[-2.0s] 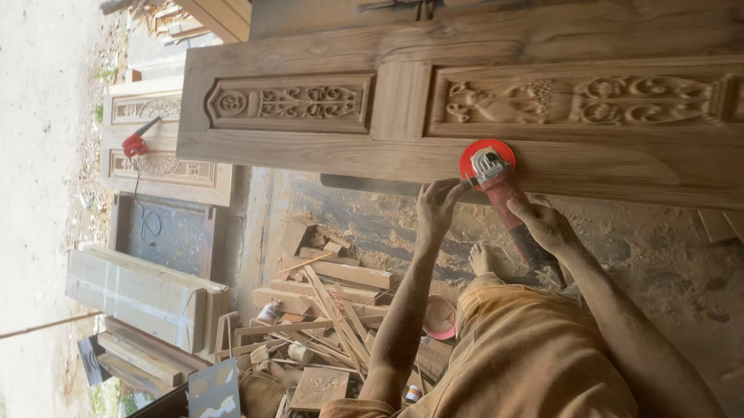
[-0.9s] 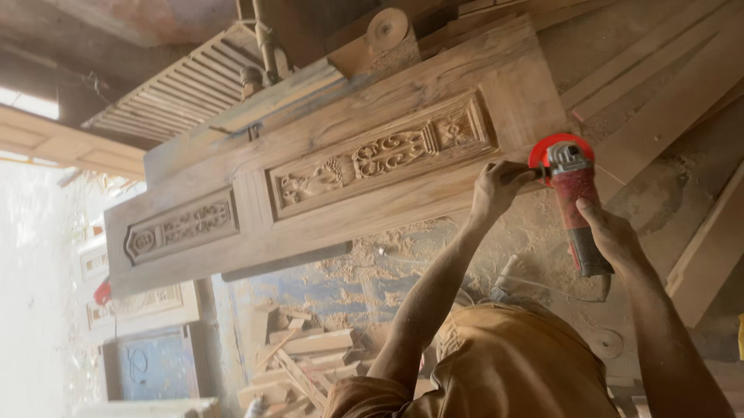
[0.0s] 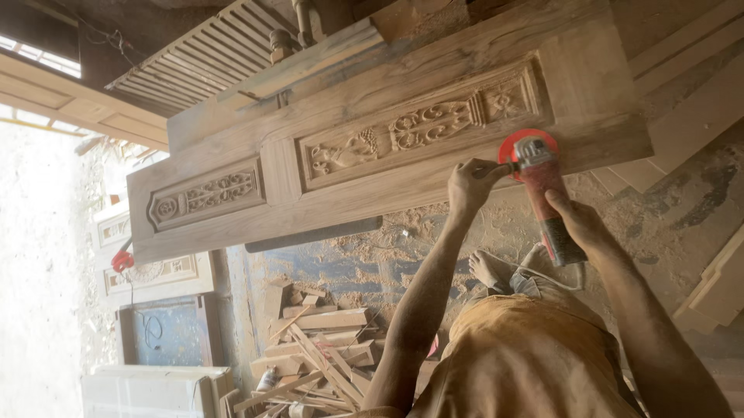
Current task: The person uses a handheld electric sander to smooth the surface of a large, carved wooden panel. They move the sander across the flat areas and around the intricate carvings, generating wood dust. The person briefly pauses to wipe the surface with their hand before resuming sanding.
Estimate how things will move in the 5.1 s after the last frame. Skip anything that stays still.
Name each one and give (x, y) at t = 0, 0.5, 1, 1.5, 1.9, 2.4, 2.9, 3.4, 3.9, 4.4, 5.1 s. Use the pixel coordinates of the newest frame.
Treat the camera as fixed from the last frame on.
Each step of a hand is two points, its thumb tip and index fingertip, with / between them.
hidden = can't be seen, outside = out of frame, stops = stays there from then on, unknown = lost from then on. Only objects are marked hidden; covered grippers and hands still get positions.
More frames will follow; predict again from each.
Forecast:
red angle grinder with sanding disc: (541, 180) (447, 199) (344, 230) (443, 224) (590, 201) (689, 179) (519, 194) (667, 190) (537, 194) (457, 186) outside
left hand: (506, 171)/(497, 167) (414, 199)/(407, 197) (316, 239)/(314, 241) (412, 231)/(406, 232) (555, 204)/(541, 204) (650, 178)/(615, 179) (488, 212)/(472, 211) (626, 195)/(607, 196) (502, 203)/(493, 205) (430, 201)/(423, 209) (709, 152)/(673, 157)
right hand: (552, 194)/(545, 221) (458, 209)/(464, 223) (351, 233)/(374, 241) (457, 231)/(468, 241) (612, 217)/(613, 237) (702, 189)/(692, 223) (536, 198)/(551, 207) (692, 205)/(690, 228) (551, 214)/(562, 219) (474, 202)/(501, 200) outside

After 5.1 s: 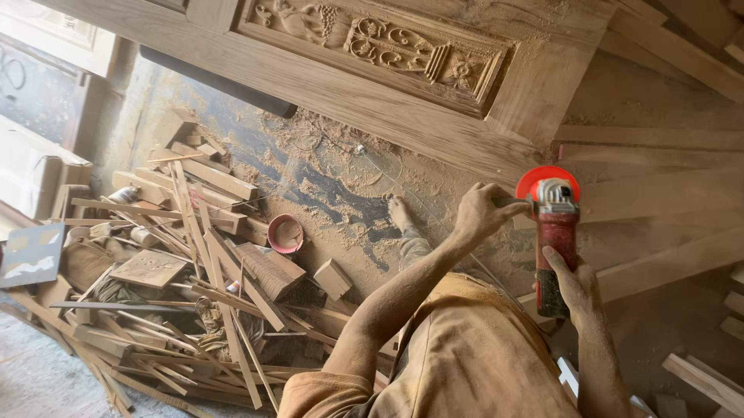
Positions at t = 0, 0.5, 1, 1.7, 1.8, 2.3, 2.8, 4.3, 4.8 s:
red angle grinder with sanding disc: (557, 229) (486, 189) (494, 204) (535, 231) (535, 220) (603, 65) (572, 178) (544, 113) (515, 195)
left hand: (527, 211)/(510, 202) (450, 182)/(437, 178) (459, 197)/(451, 193) (503, 221)/(486, 214) (504, 206)/(486, 201) (576, 41)/(542, 51) (543, 157)/(519, 164) (512, 97)/(487, 106) (486, 181)/(463, 188)
right hand: (547, 250)/(546, 258) (487, 217)/(489, 220) (499, 232)/(497, 238) (532, 257)/(533, 262) (532, 243)/(531, 249) (601, 76)/(590, 103) (574, 197)/(565, 211) (545, 131)/(541, 152) (517, 221)/(514, 231)

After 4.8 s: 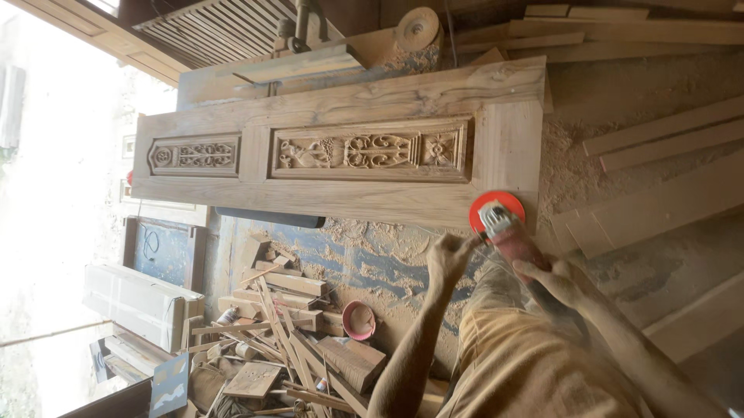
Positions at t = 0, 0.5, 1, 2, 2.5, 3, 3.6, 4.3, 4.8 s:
red angle grinder with sanding disc: (513, 243) (513, 135) (414, 101) (503, 90) (515, 83) (512, 87) (566, 144) (551, 277) (629, 251)
left hand: (478, 239)/(466, 248) (481, 127)/(464, 136) (388, 99)/(379, 112) (470, 83)/(460, 97) (479, 85)/(467, 101) (477, 88)/(464, 106) (528, 137)/(506, 152) (508, 269)/(492, 263) (602, 303)/(570, 268)
right hand: (520, 267)/(530, 274) (513, 149)/(521, 167) (408, 110)/(417, 128) (508, 109)/(520, 130) (524, 95)/(536, 113) (517, 102)/(531, 114) (573, 162)/(576, 176) (552, 306)/(560, 301) (618, 253)/(616, 246)

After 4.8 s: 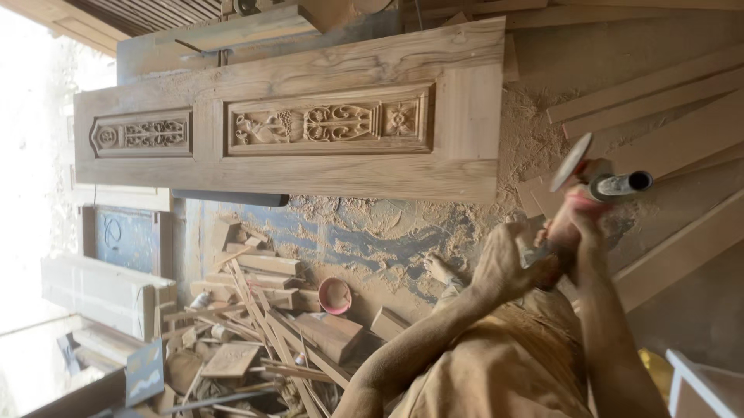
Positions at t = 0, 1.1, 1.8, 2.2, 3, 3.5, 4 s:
red angle grinder with sanding disc: (579, 209) (531, 215) (532, 242) (530, 240) (530, 234) (531, 220) (532, 220)
left hand: (552, 261)/(524, 229) (555, 267)/(549, 270) (557, 291)/(552, 296) (554, 291)/(550, 297) (552, 279)/(545, 284) (554, 268)/(548, 272) (559, 270)/(549, 274)
right hand: (569, 212)/(568, 206) (524, 212)/(519, 217) (522, 239)/(518, 241) (520, 239)/(518, 243) (521, 230)/(518, 236) (522, 220)/(522, 228) (522, 219)/(520, 225)

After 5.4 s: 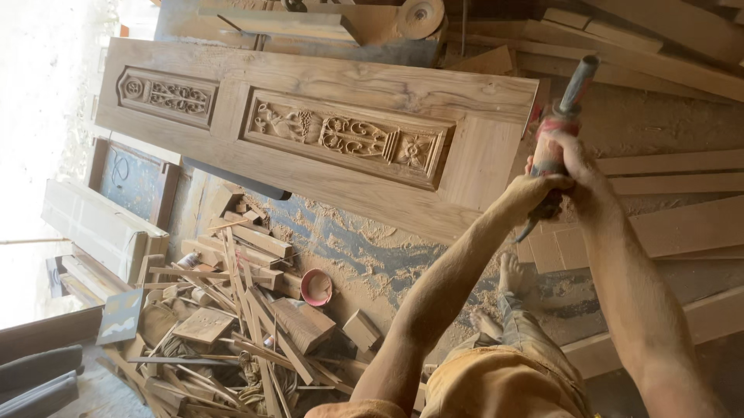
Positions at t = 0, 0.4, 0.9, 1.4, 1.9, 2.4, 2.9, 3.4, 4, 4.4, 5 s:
red angle grinder with sanding disc: (555, 138) (523, 234) (489, 304) (452, 374) (341, 269) (231, 205) (213, 156) (216, 93) (207, 163) (205, 100) (194, 162)
left hand: (568, 182)/(562, 191) (533, 285)/(513, 273) (505, 361)/(497, 355) outside/(445, 393) (334, 325)/(353, 322) (199, 222)/(190, 216) (184, 150)/(186, 147) (200, 77)/(205, 73) (188, 151)/(190, 147) (191, 89)/(194, 85) (176, 152)/(177, 150)
right hand: (551, 131)/(546, 143) (516, 233)/(512, 234) (491, 309)/(492, 300) (423, 339)/(428, 320) (331, 294)/(339, 282) (234, 227)/(249, 224) (216, 158)/(232, 171) (210, 90)/(222, 107) (203, 167)/(218, 181) (194, 99)/(210, 117) (189, 168)/(207, 173)

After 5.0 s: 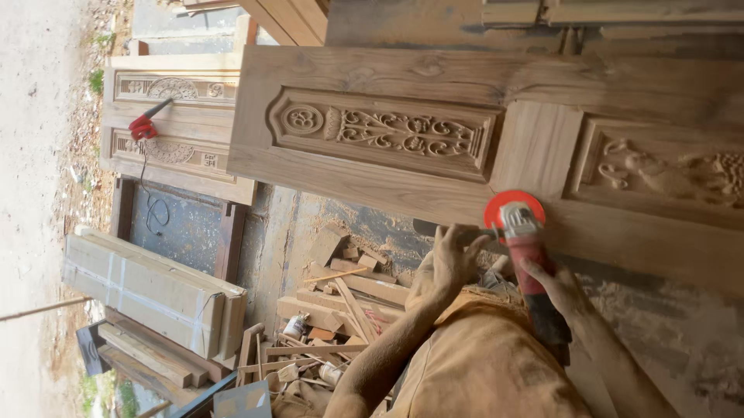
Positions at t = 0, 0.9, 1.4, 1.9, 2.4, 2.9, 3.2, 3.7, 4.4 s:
red angle grinder with sanding disc: (527, 250) (261, 80) (251, 66) (316, 72) (420, 92) (439, 83) (330, 55) (241, 46) (304, 87)
left hand: (487, 234)/(477, 228) (235, 92)/(231, 91) (229, 76)/(225, 74) (282, 73)/(279, 70) (382, 80)/(377, 77) (405, 73)/(401, 70) (299, 53)/(297, 55) (218, 52)/(217, 57) (272, 88)/(270, 83)
right hand: (527, 261)/(525, 260) (255, 85)/(278, 98) (240, 62)/(265, 81) (315, 70)/(334, 91) (425, 88)/(435, 110) (443, 82)/(450, 108) (333, 53)/(350, 77) (231, 49)/(258, 62) (305, 95)/(325, 111)

